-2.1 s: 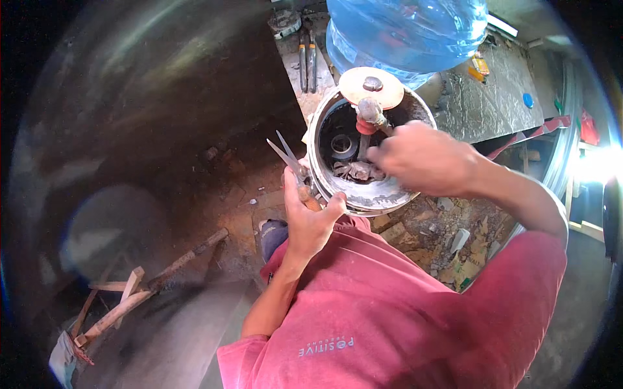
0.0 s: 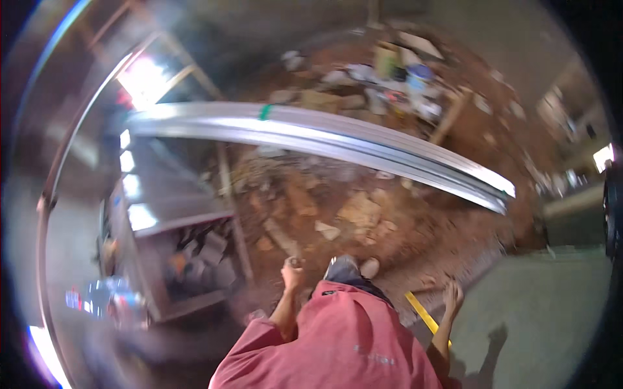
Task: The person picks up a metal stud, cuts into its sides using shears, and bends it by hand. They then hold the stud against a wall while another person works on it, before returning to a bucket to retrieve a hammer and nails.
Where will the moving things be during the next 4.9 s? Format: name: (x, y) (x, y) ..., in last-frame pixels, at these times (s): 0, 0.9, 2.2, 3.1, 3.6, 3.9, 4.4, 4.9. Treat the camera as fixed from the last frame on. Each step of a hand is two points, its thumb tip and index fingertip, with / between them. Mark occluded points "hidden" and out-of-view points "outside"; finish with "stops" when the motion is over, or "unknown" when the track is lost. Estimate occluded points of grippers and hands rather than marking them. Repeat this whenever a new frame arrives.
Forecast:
metal shears: (294, 263) (446, 158) (420, 92) (427, 92) stops
yellow tape measure reel: hidden hidden (417, 56) (417, 56) (417, 56) (417, 56) (423, 60) (429, 68)
left hand: (306, 256)/(300, 258) (451, 161)/(444, 163) (430, 96)/(422, 94) stops
right hand: (448, 288)/(455, 285) (488, 291)/(482, 295) (512, 116)/(513, 117) (423, 79)/(427, 78) (429, 60)/(429, 60) (416, 74)/(421, 77) (428, 73)/(429, 72) (437, 78)/(438, 78)

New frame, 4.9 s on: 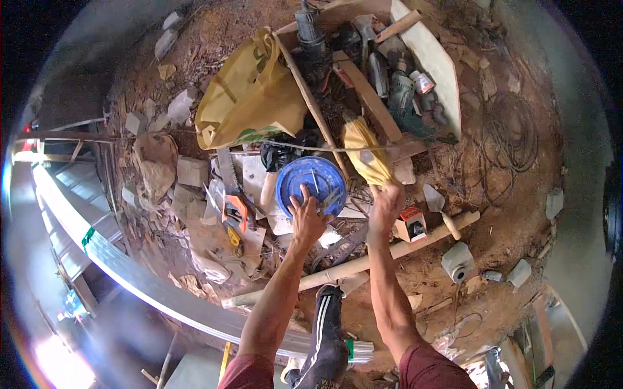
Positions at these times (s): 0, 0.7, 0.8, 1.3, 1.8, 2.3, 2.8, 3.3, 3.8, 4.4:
metal shears: (327, 201) (328, 200) (333, 201) (333, 198) (325, 203) (328, 201) (334, 203) (332, 199) (330, 195) (255, 287)
yellow tape measure reel: (366, 152) (383, 171) (376, 156) (359, 137) stops
flat wooden float: (368, 95) (368, 95) (368, 95) (368, 84) (347, 95) (353, 95) stops
left hand: (331, 215)/(315, 200) (332, 214)/(318, 200) (335, 215)/(321, 200) (334, 215)/(318, 198) (330, 217)/(314, 199) (331, 218)/(314, 197) (332, 218)/(318, 201) (336, 214)/(319, 197) (335, 207)/(318, 187) (267, 290)/(259, 285)
right hand: (375, 181)/(385, 178) (395, 199)/(403, 197) (388, 185)/(392, 181) (379, 114)/(393, 116) (324, 137)/(331, 129) (395, 119)/(404, 97) (372, 110)/(374, 111) (378, 104)/(382, 107) (404, 125)/(406, 129) (332, 190)/(336, 184)

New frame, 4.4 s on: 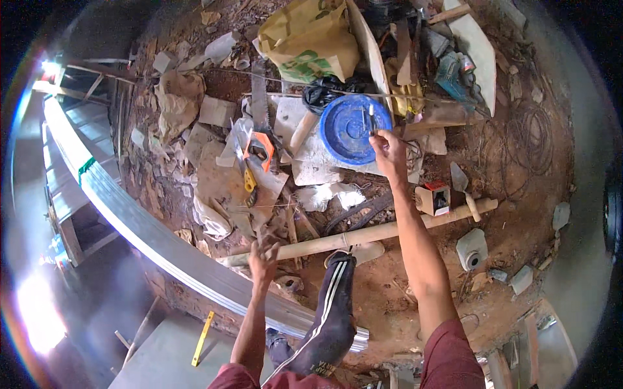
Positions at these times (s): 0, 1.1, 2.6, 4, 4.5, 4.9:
metal shears: (262, 238) (205, 364) (185, 344) (142, 363) (147, 364) (144, 369)
thin black pencil with white tip: (372, 121) hidden (84, 338) outside outside hidden
left hand: (275, 242)/(266, 237) (210, 365)/(205, 366) (179, 344)/(187, 342) (140, 362)/(146, 367) (142, 357)/(148, 365) (137, 361)/(146, 366)
right hand: (369, 135)/(374, 132) (443, 388)/(449, 380) (83, 335)/(85, 333) outside outside outside

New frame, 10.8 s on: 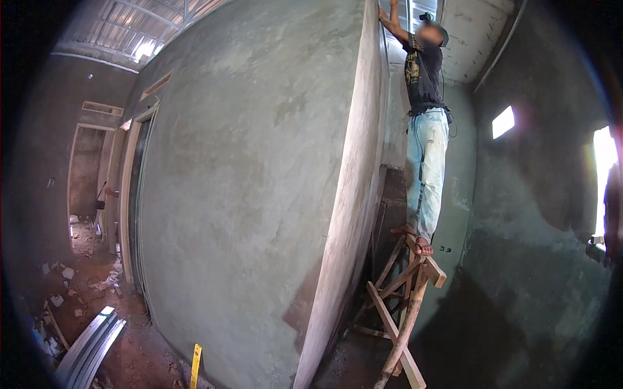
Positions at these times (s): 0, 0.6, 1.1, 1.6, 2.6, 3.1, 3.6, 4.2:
short silver metal stud: (384, 41) (384, 41) (384, 41) (384, 41) (431, 146) hidden hidden hidden
left hand: outside outside outside (388, 331)/(373, 296) (402, 59)/(388, 65) unknown

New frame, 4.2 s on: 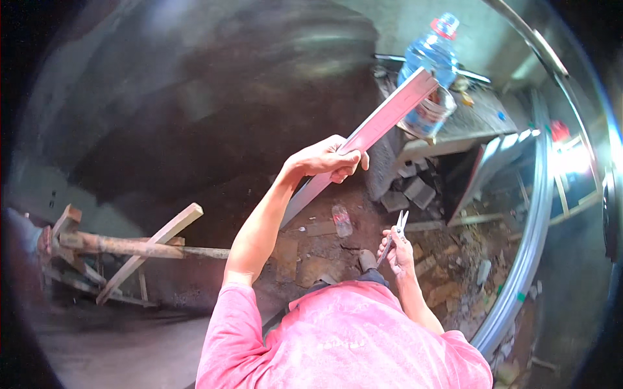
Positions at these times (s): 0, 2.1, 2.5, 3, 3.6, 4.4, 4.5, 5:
metal shears: (396, 232) (453, 278) (453, 281) (453, 283) (453, 279) (448, 273) stops
short silver metal stud: (349, 151) (432, 256) (430, 258) (433, 260) (434, 259) (427, 254) stops
left hand: (361, 153)/(359, 167) (446, 268)/(439, 259) (446, 272)/(439, 262) (445, 275)/(439, 264) (450, 281)/(439, 264) (444, 277)/(439, 264) (442, 274)/(437, 261) (441, 269)/(434, 257)
right hand: (394, 226)/(385, 230) (449, 283)/(456, 282) (450, 285)/(456, 285) (448, 287)/(454, 289) (453, 285)/(457, 283) (448, 276)/(455, 274) (447, 279)/(455, 278) (440, 278)/(445, 286)

